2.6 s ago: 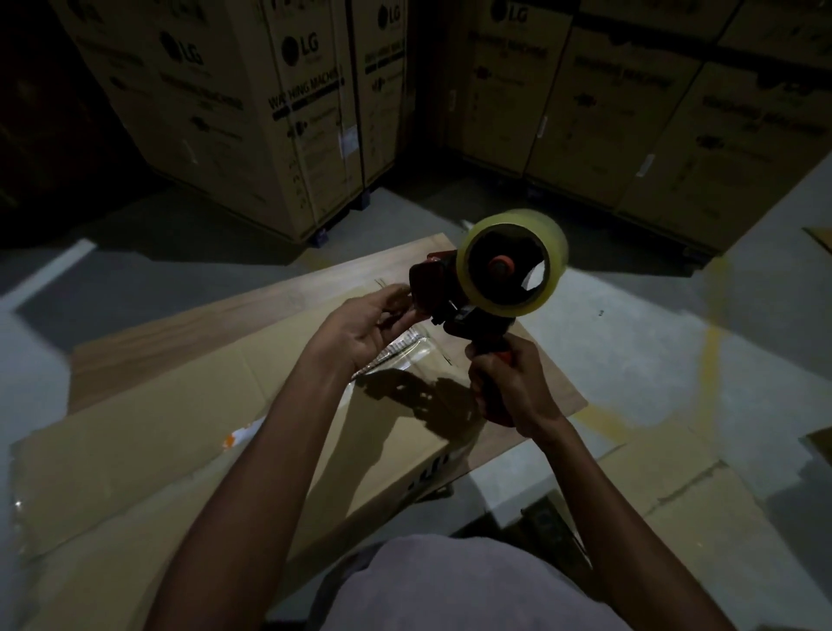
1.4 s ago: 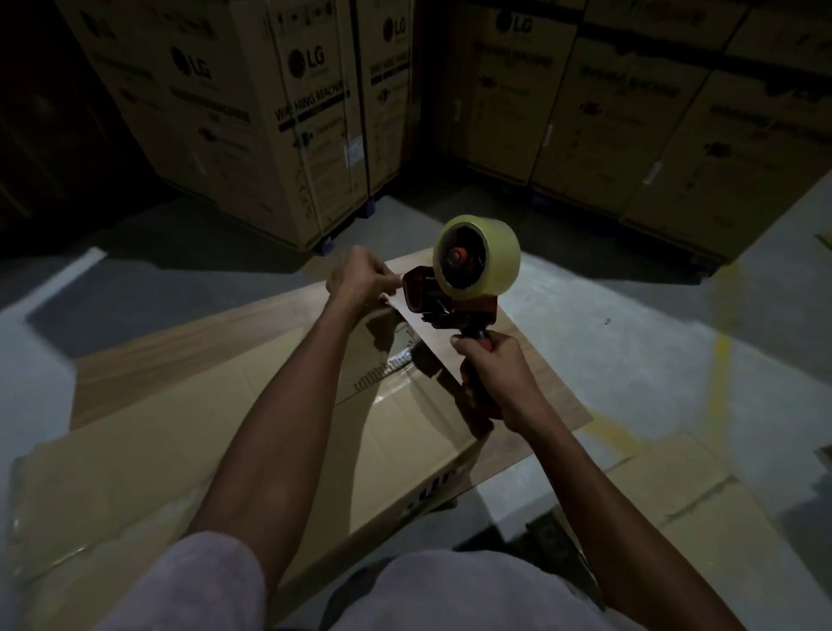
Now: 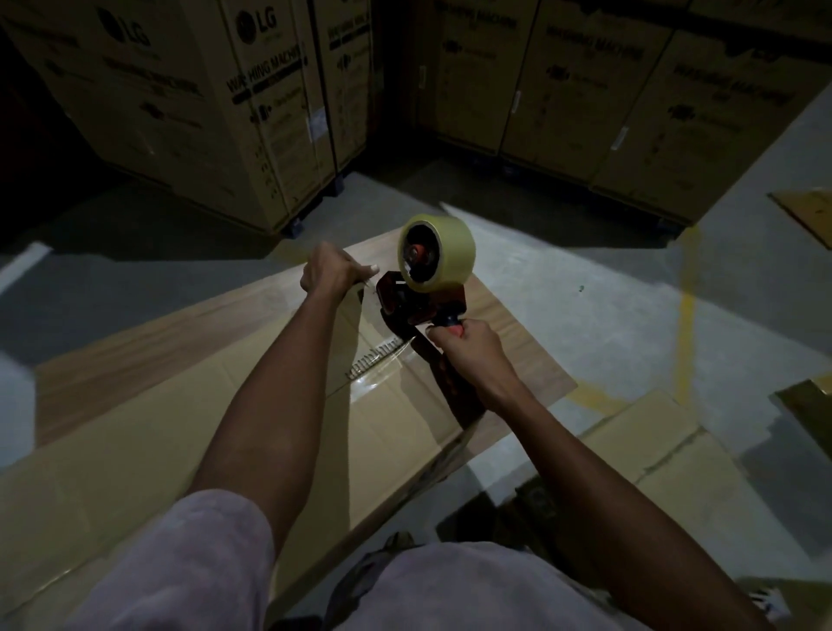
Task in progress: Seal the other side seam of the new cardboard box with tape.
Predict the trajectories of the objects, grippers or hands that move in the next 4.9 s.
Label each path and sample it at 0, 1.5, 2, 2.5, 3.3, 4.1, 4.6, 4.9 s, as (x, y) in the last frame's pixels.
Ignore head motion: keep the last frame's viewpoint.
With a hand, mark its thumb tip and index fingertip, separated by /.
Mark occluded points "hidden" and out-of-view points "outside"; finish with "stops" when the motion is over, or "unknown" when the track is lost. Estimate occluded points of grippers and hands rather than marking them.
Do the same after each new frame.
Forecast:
red tape dispenser with clear tape roll: (430, 289) (439, 296) (450, 307) (446, 309) (464, 329) (468, 333) (481, 345) (476, 354)
long cardboard box: (234, 475) (241, 467) (239, 466) (238, 474) (256, 486) (266, 496) (275, 505) (283, 511)
left hand: (382, 266)/(363, 279) (364, 272)/(363, 277) (370, 276)/(366, 282) (381, 294)/(374, 303) (385, 295)/(374, 300) (397, 311)/(390, 325) (402, 312)/(392, 320) (419, 331)/(403, 323)
right hand: (430, 327)/(443, 351) (446, 337)/(460, 355) (455, 351)/(466, 372) (453, 353)/(462, 373) (474, 378)/(482, 389) (478, 383)/(481, 396) (490, 396)/(497, 408) (482, 404)/(488, 406)

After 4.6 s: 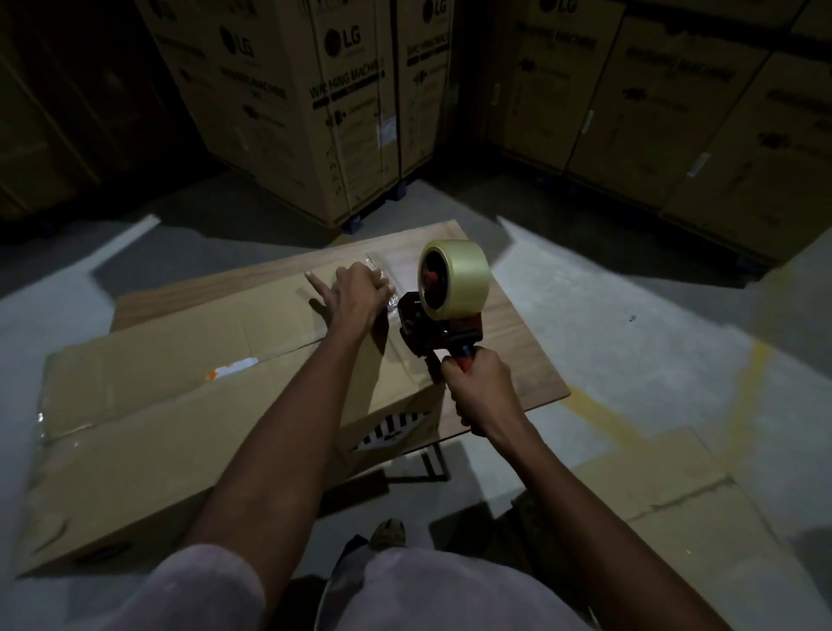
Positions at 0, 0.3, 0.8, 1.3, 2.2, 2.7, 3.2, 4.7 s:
red tape dispenser with clear tape roll: (446, 315) (442, 325) (457, 333) (459, 343) (472, 354) (478, 357) (487, 360) (501, 372)
left hand: (389, 282)/(382, 289) (400, 300)/(392, 294) (400, 303)/(393, 293) (404, 312)/(401, 306) (407, 316)/(397, 316) (412, 329)/(406, 321) (415, 328)/(406, 326) (424, 342)/(419, 332)
right hand: (446, 363)/(452, 376) (440, 370)/(447, 375) (452, 381)/(460, 398) (452, 397)/(463, 410) (472, 415)/(477, 425) (475, 410)/(481, 421) (483, 419)/(492, 431) (481, 435)/(497, 447)

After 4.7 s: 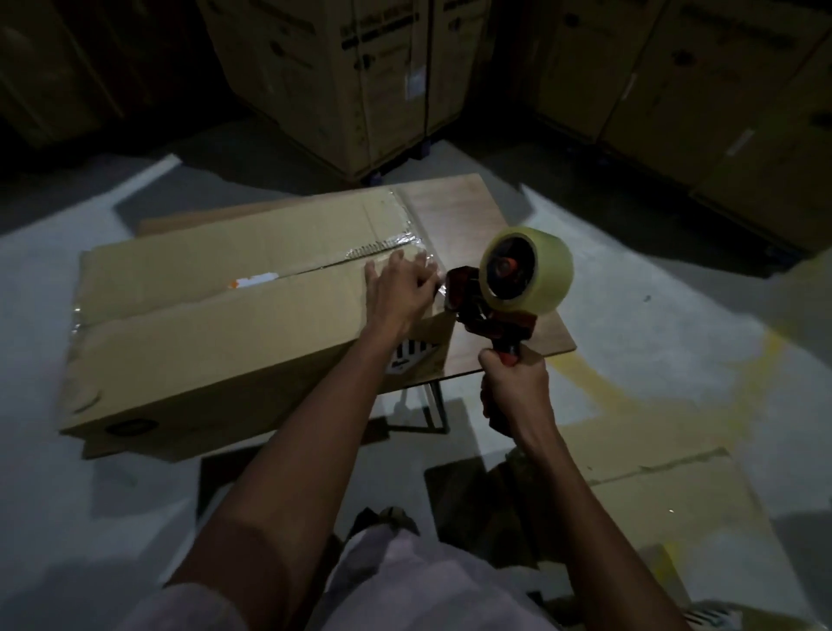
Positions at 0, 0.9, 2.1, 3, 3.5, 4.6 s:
red tape dispenser with clear tape roll: (508, 302) (504, 301) (509, 313) (515, 331) (517, 334) (479, 323)
left hand: (436, 271)/(432, 265) (433, 268)/(425, 255) (435, 279)/(428, 274) (444, 291)/(430, 279) (449, 287)/(437, 289) (434, 274)/(430, 279)
right hand: (483, 360)/(497, 371) (486, 361)/(498, 371) (489, 371)/(494, 378) (497, 388)/(517, 397) (507, 396)/(520, 405) (496, 389)/(503, 383)

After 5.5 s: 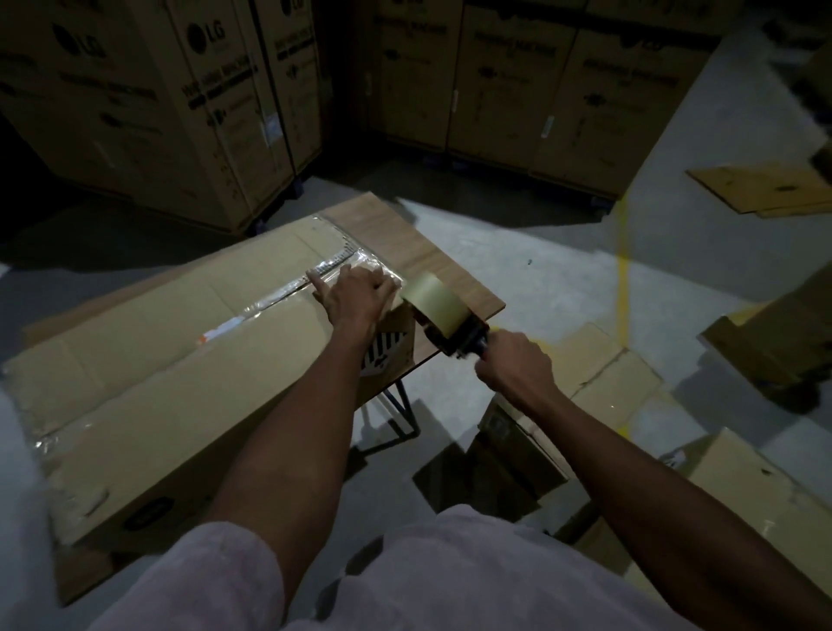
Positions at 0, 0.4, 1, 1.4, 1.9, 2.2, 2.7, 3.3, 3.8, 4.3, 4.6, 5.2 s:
red tape dispenser with clear tape roll: (446, 316) (476, 309) (452, 259) (434, 253) (412, 281) (412, 279) (407, 262) stops
long cardboard box: (224, 371) (226, 371) (242, 352) (259, 336) (269, 331) (266, 330) (266, 315) (232, 342) stops
left hand: (388, 277)/(382, 290) (422, 287)/(383, 290) (421, 289)/(387, 286) (420, 276)/(375, 265) (417, 289)/(370, 268) (412, 297)/(370, 270) (411, 287)/(391, 285) (329, 244)/(300, 230) stops
right hand: (492, 360)/(491, 358) (482, 368)/(494, 376) (463, 290)/(464, 309) (440, 294)/(449, 290) (432, 313)/(441, 302) (431, 322)/(433, 312) (408, 263)/(401, 279) (379, 268)/(392, 249) (320, 221)/(341, 201) (298, 200)/(316, 205) (324, 192)/(314, 192) (347, 189)/(329, 217)

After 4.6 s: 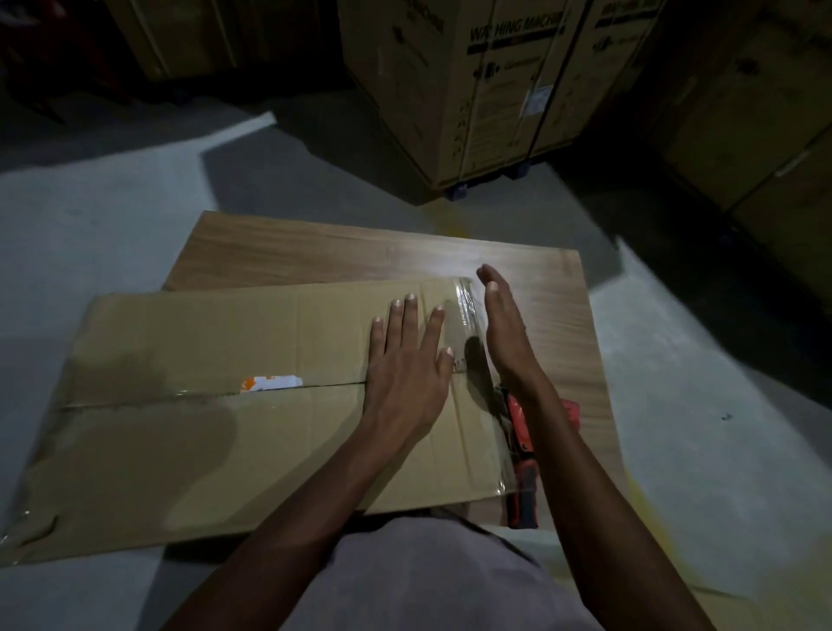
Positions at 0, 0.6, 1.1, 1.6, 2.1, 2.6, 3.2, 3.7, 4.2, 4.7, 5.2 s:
right hand: (492, 284)/(484, 268) (521, 301)/(484, 301) (507, 349)/(464, 344) (533, 465)/(522, 449) (518, 497)/(531, 466) (510, 492)/(526, 453) (505, 472)/(507, 450) (512, 473)/(514, 456) (514, 470)/(540, 462) (517, 461)/(505, 467) (504, 440)/(502, 488)

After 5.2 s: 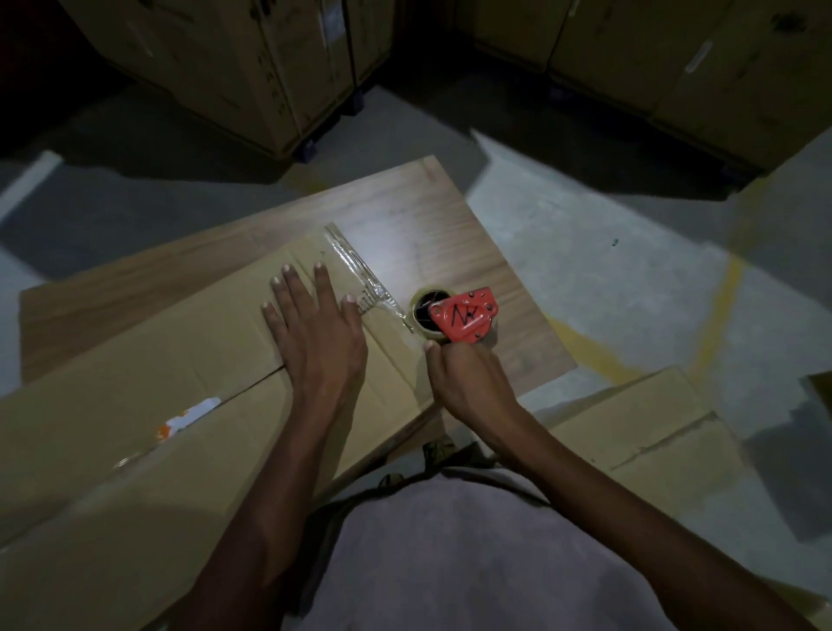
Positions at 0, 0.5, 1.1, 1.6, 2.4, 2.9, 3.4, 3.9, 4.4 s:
long cardboard box: (208, 423) (195, 431) (193, 431) (192, 430) (207, 438) (209, 437) (213, 457) (196, 452) (174, 424)
left hand: (343, 299)/(312, 267) (341, 294)/(309, 264) (336, 290)/(307, 259) (339, 292)/(305, 258) (345, 296)/(310, 263) (335, 288)/(304, 256) (326, 309)/(330, 301) (196, 394)/(184, 366) (82, 432)/(3, 391)
right hand: (430, 344)/(447, 383) (414, 332)/(428, 362) (325, 226)/(333, 249) (395, 313)/(396, 296) (393, 318)/(399, 330) (335, 241)/(345, 239) (429, 366)/(461, 328) (327, 398)/(428, 372) (193, 449)/(309, 411)

